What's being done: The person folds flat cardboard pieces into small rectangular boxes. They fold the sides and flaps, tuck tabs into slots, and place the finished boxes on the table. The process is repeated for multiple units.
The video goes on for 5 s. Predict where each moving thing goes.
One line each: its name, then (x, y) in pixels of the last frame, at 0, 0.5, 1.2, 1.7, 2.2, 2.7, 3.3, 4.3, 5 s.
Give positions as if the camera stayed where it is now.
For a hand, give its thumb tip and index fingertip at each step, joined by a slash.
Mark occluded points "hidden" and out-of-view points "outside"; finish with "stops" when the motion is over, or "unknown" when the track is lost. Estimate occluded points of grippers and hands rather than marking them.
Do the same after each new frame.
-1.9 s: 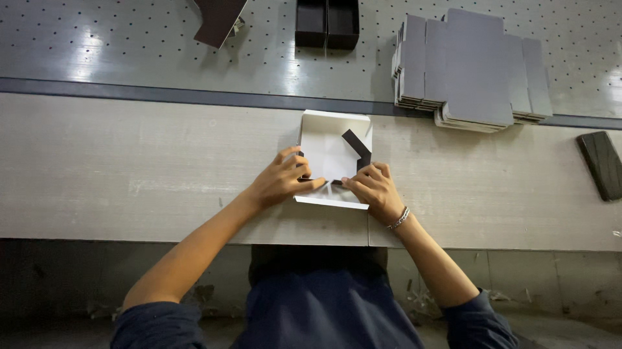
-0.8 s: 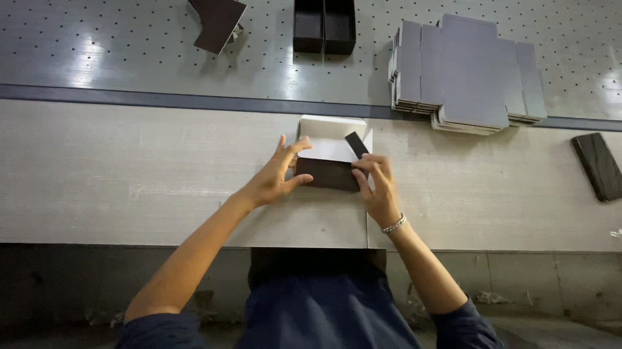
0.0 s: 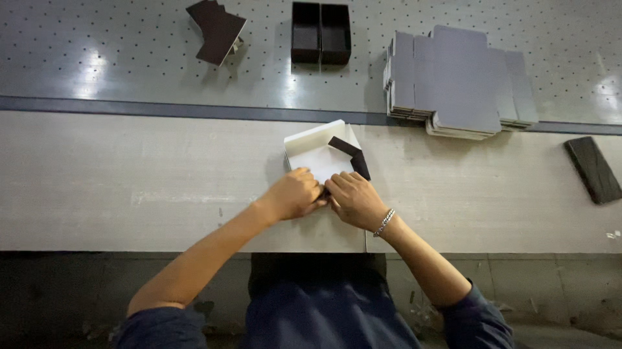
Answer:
small dark cardboard box with white interior: (326, 163) (329, 167) (326, 166) (332, 167) (335, 174) (329, 165) (328, 163) (342, 174) (334, 185)
left hand: (325, 205)/(316, 194) (309, 196)/(304, 200) (315, 227)/(319, 199) (308, 198)/(314, 194) (326, 202)/(333, 205) (312, 194)/(315, 190) (326, 213)/(318, 187) (328, 214)/(323, 199) (318, 206)/(302, 188)
right hand: (328, 201)/(331, 192) (324, 204)/(331, 203) (324, 207)/(333, 199) (347, 213)/(341, 195) (364, 202)/(346, 193) (352, 197)/(333, 197) (347, 212)/(340, 201) (338, 204)/(338, 197) (373, 208)/(365, 181)

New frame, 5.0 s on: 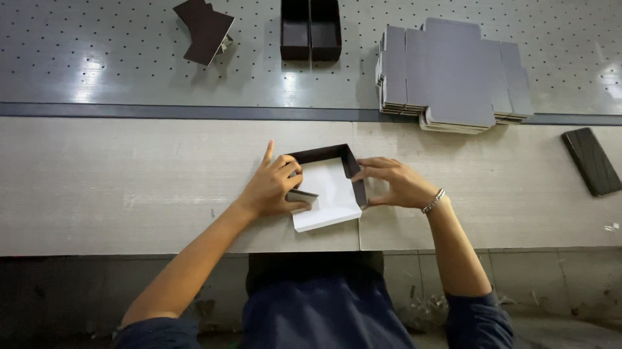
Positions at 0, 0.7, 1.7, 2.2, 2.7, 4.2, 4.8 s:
small dark cardboard box with white interior: (326, 184) (320, 178) (320, 166) (320, 165) (320, 164) (322, 157) (323, 157)
left hand: (311, 205)/(293, 188) (314, 205)/(337, 203) (305, 163)/(301, 165) (305, 167)/(313, 165) (305, 166)/(314, 163) (308, 173)/(306, 164) (309, 168)/(305, 167)
right hand: (365, 206)/(356, 179) (359, 202)/(354, 178) (331, 166)/(334, 167) (330, 166)/(333, 165) (331, 168)/(328, 165) (329, 180)/(336, 163) (332, 176)/(335, 170)

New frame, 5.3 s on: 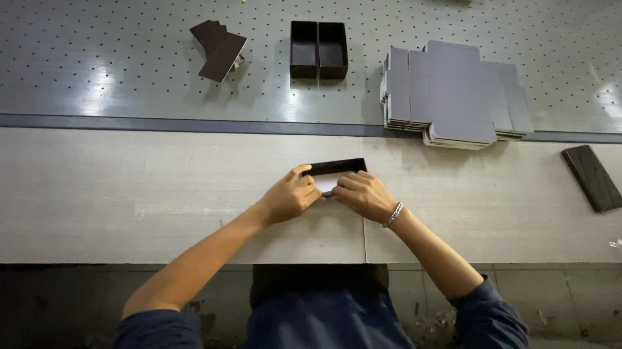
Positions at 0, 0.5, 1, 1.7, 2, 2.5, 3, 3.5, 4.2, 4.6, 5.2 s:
small dark cardboard box with white interior: (334, 177) (334, 181) (339, 181) (337, 181) (338, 179) (338, 178) (335, 180) (329, 180) (323, 170) (324, 173) (335, 170)
left hand: (321, 197)/(312, 196) (318, 221)/(312, 201) (324, 199)/(316, 202) (314, 225)/(317, 205) (321, 224)/(318, 202) (323, 213)/(322, 201) (317, 208)/(319, 203) (305, 199)/(317, 189) (325, 193)/(327, 190) (340, 214)/(331, 193) (321, 181)/(308, 132)
right hand: (332, 195)/(335, 195) (324, 205)/(326, 203) (331, 203)/(336, 205) (328, 205)/(332, 201) (331, 203)/(333, 198) (334, 203)/(336, 197) (339, 205)/(342, 187) (350, 203)/(344, 192) (345, 192)/(343, 193) (354, 210)/(339, 198) (346, 200)/(349, 196)

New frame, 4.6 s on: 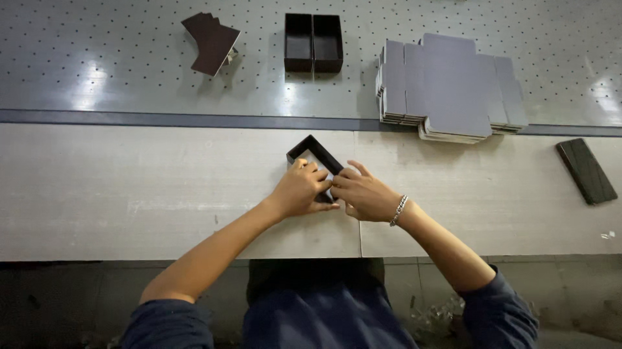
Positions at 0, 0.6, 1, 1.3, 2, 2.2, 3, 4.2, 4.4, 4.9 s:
small dark cardboard box with white interior: (319, 168) (330, 163) (328, 149) (328, 143) (328, 127) (329, 93) (310, 0) (312, 9) stops
left hand: (336, 209)/(326, 187) (316, 175)/(303, 127) (303, 173)/(294, 124) (304, 165)/(296, 122) (302, 150)/(283, 115) (301, 146)/(287, 120) (296, 139)/(294, 128) (302, 145)/(299, 136) (304, 149)/(301, 140) (307, 151)/(305, 143)
right hand: (349, 205)/(334, 193) (342, 195)/(345, 190) (352, 170)/(350, 154) (352, 164)/(365, 135) (341, 144)/(332, 141) (343, 110)/(335, 107) (322, 19)/(314, 8) (423, 132)/(415, 100) (425, 132)/(424, 98) (476, 111)/(465, 105)

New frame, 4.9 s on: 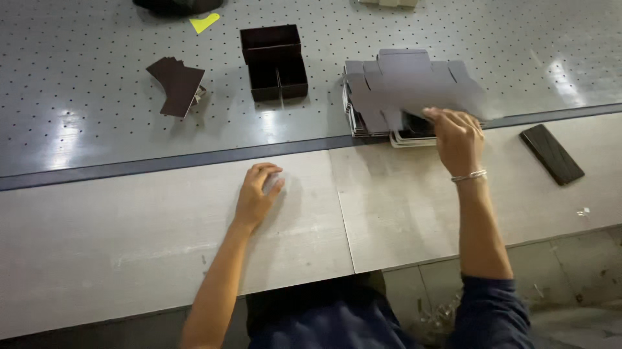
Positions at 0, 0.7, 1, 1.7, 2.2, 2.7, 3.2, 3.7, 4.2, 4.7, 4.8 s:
flat cardboard box blank, dark outside and white inside: (413, 89) (304, 178) (303, 196) stops
left hand: (284, 179)/(281, 172) (277, 213)/(299, 198) (282, 233)/(298, 222) (289, 201)/(270, 178) (313, 244)/(299, 190) (284, 205)/(268, 178) (280, 245)/(294, 238) (288, 236)/(297, 229) (312, 252)/(307, 211) (299, 255)/(293, 212) (294, 239)/(294, 210)
right hand: (437, 120)/(426, 115) (335, 225)/(345, 233) (347, 244)/(326, 210) (322, 199)/(334, 166) (301, 208)/(294, 183) (329, 202)/(336, 166) (343, 235)/(325, 226) (331, 226)/(322, 216) (306, 225)/(296, 196) (322, 224)/(317, 195) (330, 224)/(324, 199)

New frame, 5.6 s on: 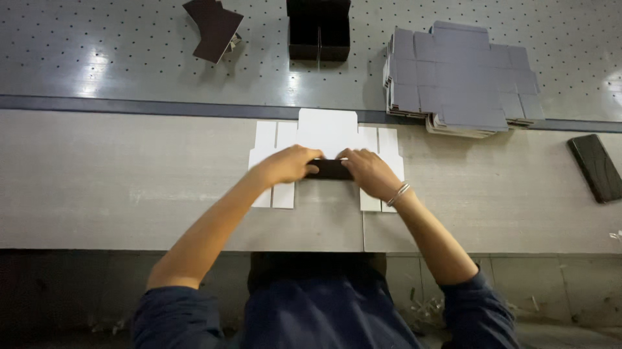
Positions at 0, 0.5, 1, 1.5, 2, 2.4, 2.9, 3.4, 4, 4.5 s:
flat cardboard box blank, dark outside and white inside: (327, 160) (323, 162) (334, 153) (302, 149) (322, 168) stops
left hand: (316, 172)/(322, 161) (328, 184)/(334, 164) (291, 174)/(292, 184) (302, 205)/(308, 173) (288, 217)/(313, 185) (306, 172)/(290, 148) (338, 210)/(331, 152) (314, 172)/(312, 151) (307, 208)/(309, 208) (318, 215)/(318, 199)
right hand: (344, 163)/(341, 159) (347, 152)/(340, 136) (377, 134)/(378, 131) (336, 211)/(338, 210) (359, 203)/(343, 184) (344, 173)/(357, 153) (333, 173)/(330, 147) (344, 171)/(348, 159) (352, 208)/(347, 205) (317, 202)/(302, 173)

